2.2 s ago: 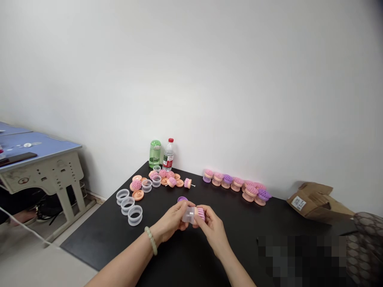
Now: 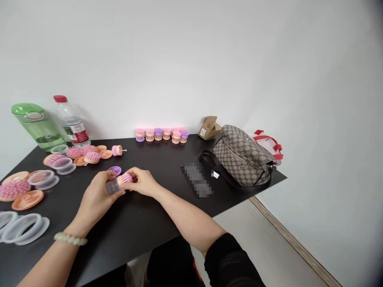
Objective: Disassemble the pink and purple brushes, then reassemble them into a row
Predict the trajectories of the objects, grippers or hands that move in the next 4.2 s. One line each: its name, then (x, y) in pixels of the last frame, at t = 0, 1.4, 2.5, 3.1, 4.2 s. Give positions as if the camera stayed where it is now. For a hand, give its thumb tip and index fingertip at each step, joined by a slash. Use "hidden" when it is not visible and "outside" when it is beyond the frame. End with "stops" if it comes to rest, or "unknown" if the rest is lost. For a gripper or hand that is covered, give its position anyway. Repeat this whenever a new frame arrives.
pink bristle brush head: (125, 180) (10, 184) (80, 183) (77, 185) (75, 183)
clear plastic ring body: (113, 187) (36, 188) (97, 187) (90, 188) (96, 184)
peach round lid: (106, 154) (103, 163) (124, 181) (113, 186) (116, 182)
left hand: (123, 188)/(116, 176) (68, 173)/(61, 173) (112, 181)/(107, 176) (108, 178)/(114, 178) (113, 185)/(105, 174)
right hand: (121, 183)/(124, 174) (104, 162)/(103, 165) (124, 189)/(125, 168) (122, 187)/(112, 180) (120, 181)/(116, 178)

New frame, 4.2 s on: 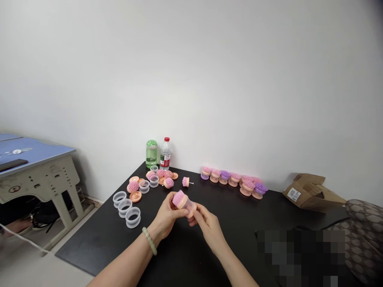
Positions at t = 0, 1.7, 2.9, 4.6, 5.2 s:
pink bristle brush head: (180, 200) hidden (235, 183) stops
clear plastic ring body: (187, 206) hidden (234, 187) stops
peach round lid: (191, 210) hidden (233, 190) stops
pink bristle brush head: (186, 182) (186, 182) (186, 192) hidden (206, 212)
clear plastic ring body: (125, 207) (125, 207) (125, 207) (178, 211) (193, 218)
left hand: (191, 212)/(183, 198) (194, 235)/(201, 212) (189, 230)/(187, 219) (174, 214)/(177, 204) (198, 229)/(191, 213)

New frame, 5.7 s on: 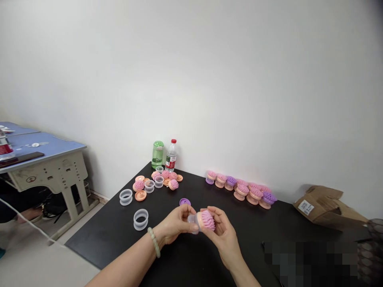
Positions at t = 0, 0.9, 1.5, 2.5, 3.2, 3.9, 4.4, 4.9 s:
pink bristle brush head: (206, 221) (203, 228) (207, 221) (206, 222) (193, 205) (188, 205) stops
clear plastic ring body: (194, 222) (191, 228) (195, 220) (197, 229) (188, 214) (191, 222) (190, 218) (188, 215)
peach round lid: (180, 178) (180, 178) (180, 178) (180, 178) (180, 178) (178, 179) (204, 201) (211, 223)
left hand: (202, 230)/(195, 216) (197, 207)/(199, 229) (195, 212)/(196, 210) (203, 226)/(199, 222) (200, 220)/(196, 205) (202, 228)/(195, 210) (198, 221)/(192, 206) (196, 215)/(190, 202)
right hand: (203, 225)/(208, 209) (201, 236)/(201, 217) (202, 224)/(206, 210) (202, 222)/(208, 209) (211, 206)/(210, 201) (182, 185)/(178, 177) (204, 205)/(204, 210) (213, 230)/(204, 214)

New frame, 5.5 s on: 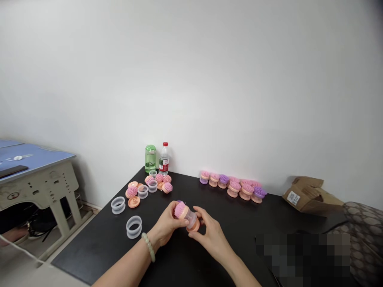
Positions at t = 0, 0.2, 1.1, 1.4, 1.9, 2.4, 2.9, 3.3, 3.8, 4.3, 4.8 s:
pink bristle brush head: (181, 210) (182, 210) (179, 209) (180, 210) (180, 211) (181, 211) (180, 209) (182, 211) (182, 210) (187, 214) (211, 199)
clear plastic ring body: (190, 218) (190, 218) (187, 213) (187, 214) (187, 216) (189, 216) (188, 214) (190, 217) (190, 217) (191, 222) (211, 205)
peach round lid: (194, 226) (195, 223) (194, 216) (194, 217) (193, 218) (194, 220) (193, 218) (194, 221) (194, 221) (194, 224) (210, 209)
left hand: (191, 224)/(185, 208) (192, 222)/(185, 209) (188, 213)/(188, 209) (189, 213)/(188, 210) (192, 217)/(191, 215) (193, 225)/(185, 207) (191, 221)/(183, 207) (193, 226)/(184, 208) (192, 225)/(184, 208) (191, 228)/(187, 211) (188, 226)/(188, 210)
right hand: (193, 233)/(192, 208) (193, 228)/(195, 205) (193, 222)/(194, 207) (191, 222)/(194, 209) (191, 225)/(193, 211) (200, 212)/(192, 220) (193, 219)/(191, 211) (197, 211)/(189, 226) (188, 227)/(188, 213) (190, 231)/(188, 209) (210, 207)/(211, 201)

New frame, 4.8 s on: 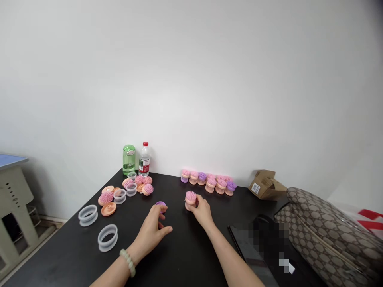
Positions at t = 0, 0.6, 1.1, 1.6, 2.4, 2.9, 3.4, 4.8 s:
pink bristle brush head: (191, 197) (202, 183) stops
clear plastic ring body: (190, 203) (201, 188) stops
peach round lid: (190, 207) (200, 190) stops
pink bristle brush head: (147, 190) (147, 190) (147, 190) (147, 190) (146, 187) (154, 220) (155, 222) (170, 210)
clear plastic ring body: (108, 238) (108, 238) (108, 238) (108, 238) (108, 238) (108, 238) (123, 232) (160, 219)
purple round lid: (161, 206) (161, 206) (161, 206) (161, 212) (170, 206) stops
left hand: (168, 228)/(169, 210) (162, 216)/(162, 203) (141, 205)/(139, 195) (136, 233)/(129, 221) (150, 195)/(151, 192) (146, 224)/(150, 219) (125, 237)/(131, 218) (170, 227)/(167, 214)
right hand: (189, 204)/(191, 199) (201, 188)/(205, 188) (178, 204)/(179, 195) (163, 217)/(157, 211) (171, 209)/(166, 205) (159, 224)/(157, 205) (160, 230)/(154, 216) (168, 214)/(171, 205)

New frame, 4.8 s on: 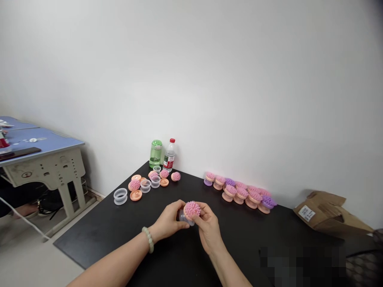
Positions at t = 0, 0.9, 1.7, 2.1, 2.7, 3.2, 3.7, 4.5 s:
pink bristle brush head: (192, 210) (192, 210) (193, 209) (190, 211) (193, 219) (196, 214) stops
clear plastic ring body: (186, 218) (184, 216) (182, 209) (180, 211) (185, 215) stops
left hand: (190, 227)/(189, 213) (192, 223)/(192, 208) (189, 211)/(188, 204) (189, 215)/(187, 208) (193, 227)/(188, 211) (190, 215)/(189, 205) (187, 221)/(187, 208) (188, 212)/(184, 209)
right hand: (191, 213)/(194, 205) (193, 209)/(192, 205) (190, 211)/(194, 203) (188, 217)/(191, 200) (190, 207)/(190, 218) (195, 205)/(190, 210) (193, 206)/(191, 215) (194, 206)/(192, 215)

